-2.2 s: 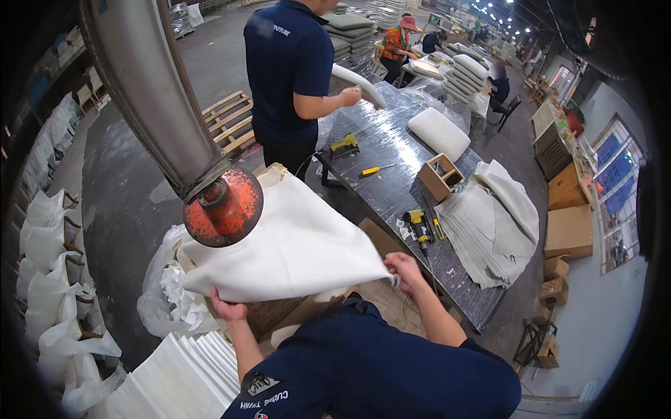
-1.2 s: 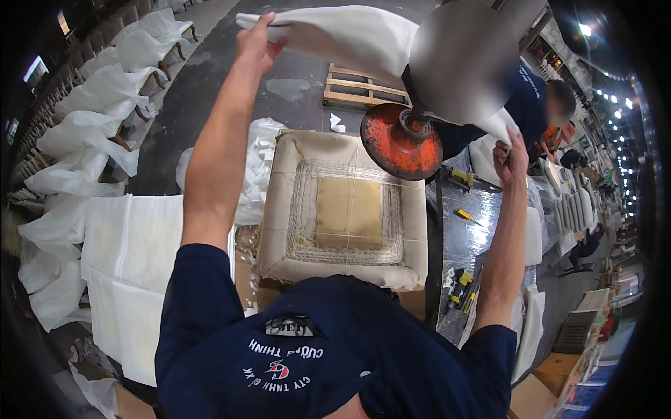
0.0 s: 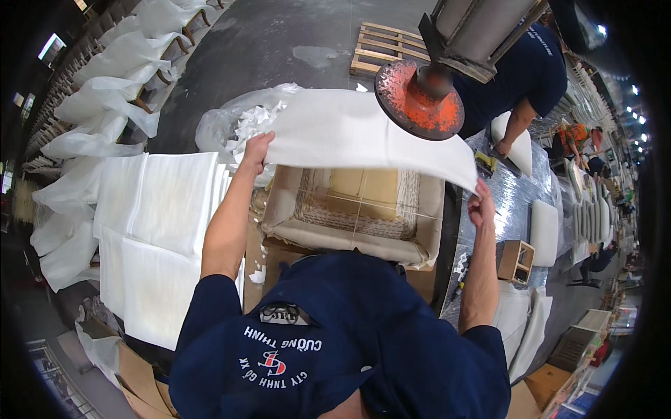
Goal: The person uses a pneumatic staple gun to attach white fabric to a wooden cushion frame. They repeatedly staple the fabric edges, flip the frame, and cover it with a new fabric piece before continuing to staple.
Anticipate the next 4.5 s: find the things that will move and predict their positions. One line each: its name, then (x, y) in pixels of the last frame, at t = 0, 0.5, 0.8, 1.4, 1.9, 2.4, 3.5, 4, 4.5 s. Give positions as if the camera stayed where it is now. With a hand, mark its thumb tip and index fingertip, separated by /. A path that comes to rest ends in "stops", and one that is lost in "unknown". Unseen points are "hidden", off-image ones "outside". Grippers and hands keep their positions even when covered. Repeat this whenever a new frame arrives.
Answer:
light grey-white fabric sheet: (362, 134) (344, 87) (349, 102) (356, 171) (350, 180) (350, 181) (349, 189) (350, 195) (352, 197)
left hand: (271, 129)/(274, 131) (265, 51)/(269, 57) (264, 69)/(266, 74) (260, 184)/(262, 191) (261, 202)/(260, 210) (249, 219)/(250, 225) (286, 250)/(283, 244) (248, 228)/(242, 226) (254, 211)/(254, 221)
right hand: (477, 185)/(477, 177) (510, 129)/(508, 123) (504, 150)/(501, 144) (451, 237)/(449, 233) (448, 251)/(446, 247) (434, 262)/(443, 258) (406, 266)/(407, 263) (447, 265)/(446, 266) (444, 239)/(437, 242)

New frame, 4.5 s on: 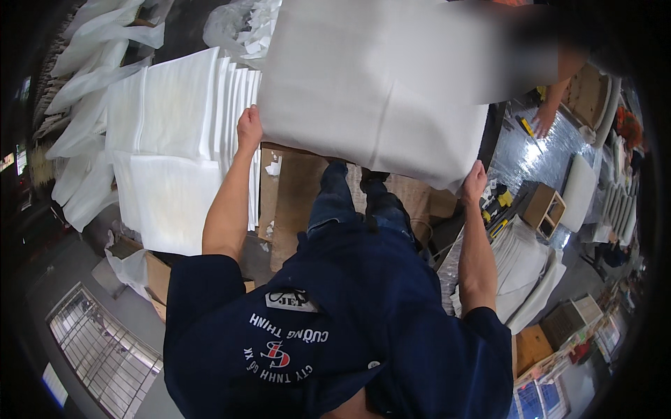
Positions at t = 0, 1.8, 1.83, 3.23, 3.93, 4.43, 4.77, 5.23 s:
light grey-white fabric sheet: (372, 89) (390, 72) (384, 69) (385, 59) stops
plywood seat board with white padding: (171, 202) (171, 202) (171, 202) (171, 202) (172, 209) (161, 216) (128, 223) (135, 269)
left hand: (255, 104)/(256, 114) outside outside (290, 236)/(288, 234) (281, 244)/(273, 239) (266, 252)/(267, 249) (195, 314)/(197, 311) (152, 311)/(145, 296)
right hand: (476, 161)/(468, 161) (467, 12)/(471, 5) (474, 21)/(480, 14) (324, 197)/(320, 189) (220, 182)/(220, 189) (203, 192)/(205, 195) (157, 205)/(155, 200) (166, 292)/(155, 299)

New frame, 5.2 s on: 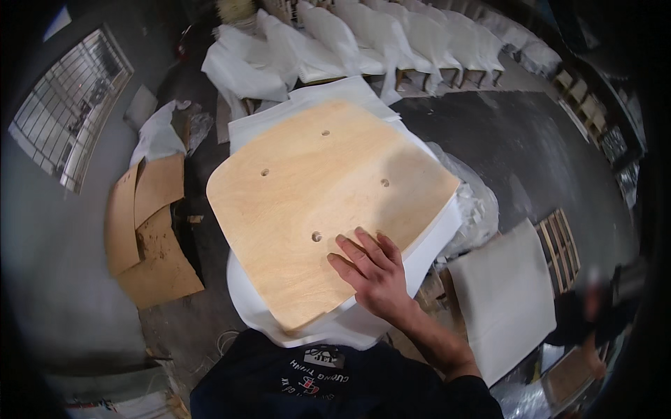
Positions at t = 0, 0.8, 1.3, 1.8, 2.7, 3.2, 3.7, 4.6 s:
plywood seat board with white padding: (325, 204) (452, 173) (500, 191) (550, 249) (547, 279) (543, 277) (543, 276) (532, 292)
left hand: (220, 220)/(234, 204) (425, 291)/(436, 283) (491, 220)/(495, 223) (534, 185)/(539, 199) (507, 237)/(510, 251) (507, 242)/(508, 245) (513, 239)/(513, 241) (470, 267)/(462, 265)
right hand: (359, 270)/(338, 256) outside/(543, 415) (536, 269)/(528, 253) (556, 306)/(544, 298) (535, 354)/(525, 352) (533, 356)/(523, 354) (530, 357)/(520, 355) (498, 384)/(493, 383)

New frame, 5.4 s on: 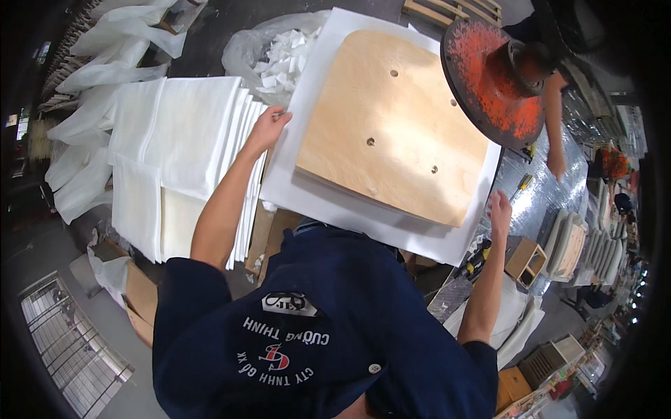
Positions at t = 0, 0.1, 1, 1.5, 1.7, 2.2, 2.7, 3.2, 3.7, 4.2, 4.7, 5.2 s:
plywood seat board with white padding: (396, 128) (399, 128) (394, 129) (394, 132) (392, 133) (397, 135) (396, 142) (397, 139) (397, 142) (406, 136) stops
left hand: (293, 118)/(283, 114) (307, 102)/(299, 98) (340, 85)/(325, 75) (338, 91)/(323, 80) (341, 89)/(328, 79) (345, 81)/(333, 71) (345, 79)/(332, 69) (347, 80)/(329, 66) (347, 91)/(337, 68) (355, 102)/(352, 79) (360, 147)/(367, 123) (360, 138)/(368, 119)
right hand: (488, 196)/(491, 194) (492, 175)/(490, 174) (484, 141)/(484, 141) (480, 144)/(482, 139) (478, 152)/(480, 145) (479, 154)/(485, 151) (480, 155)/(486, 152) (481, 156)/(492, 154) (474, 161)/(488, 157) (470, 163)/(484, 155) (428, 186)/(436, 167) (429, 180)/(439, 162)

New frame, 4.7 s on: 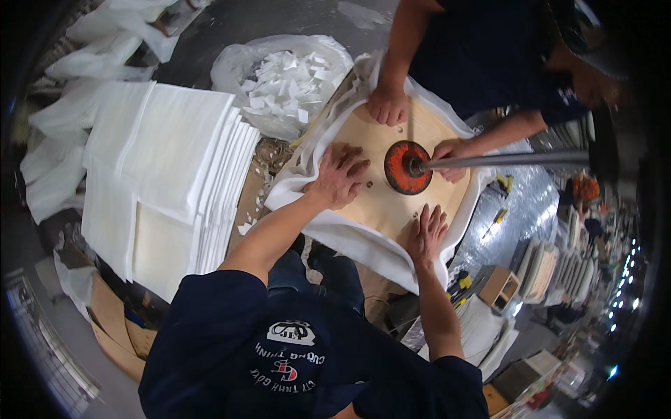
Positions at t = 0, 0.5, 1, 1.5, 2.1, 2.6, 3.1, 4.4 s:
white padding scrap: hidden hidden hidden hidden hidden hidden (404, 326) (443, 281)
left hand: (357, 185)/(366, 162) (358, 177)/(368, 157) (281, 206)/(300, 189) (276, 206)/(299, 192) (291, 199)/(303, 194) (297, 193)/(302, 193) (187, 296)/(196, 286) (308, 220)/(323, 202)
right hand: (416, 223)/(425, 206) (418, 218)/(429, 201) (417, 290)/(421, 271) (434, 283)/(427, 267) (431, 273)/(429, 266) (428, 268)/(426, 265) (420, 337)/(416, 331) (436, 290)/(445, 273)

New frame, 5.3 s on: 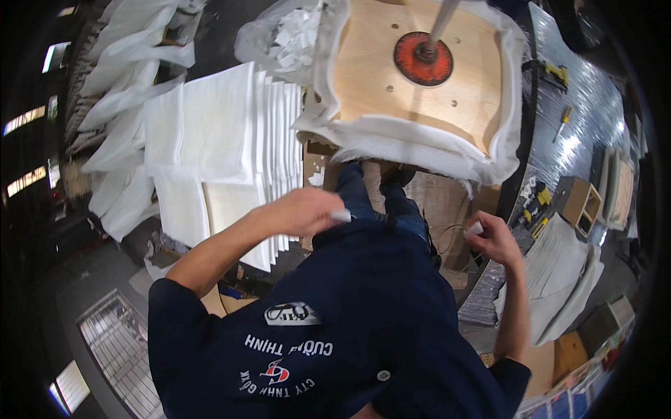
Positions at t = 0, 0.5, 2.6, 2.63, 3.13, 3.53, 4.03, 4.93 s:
white padding scrap: (340, 216) (301, 130) (301, 155) (306, 156) hidden hidden hidden hidden
left hand: (333, 216)/(344, 205) (300, 133)/(311, 127) (297, 135)/(328, 138) (306, 138)/(328, 135) (342, 97)/(342, 83) (469, 165)/(468, 153) (461, 167)/(452, 166) (446, 177)/(455, 148)
right hand: (461, 237)/(467, 229) (307, 154)/(313, 143) (304, 167)/(300, 148) (311, 170)/(308, 148) (427, 220)/(433, 207) (451, 258)/(453, 252) (488, 229)/(490, 222) (512, 219)/(525, 219)

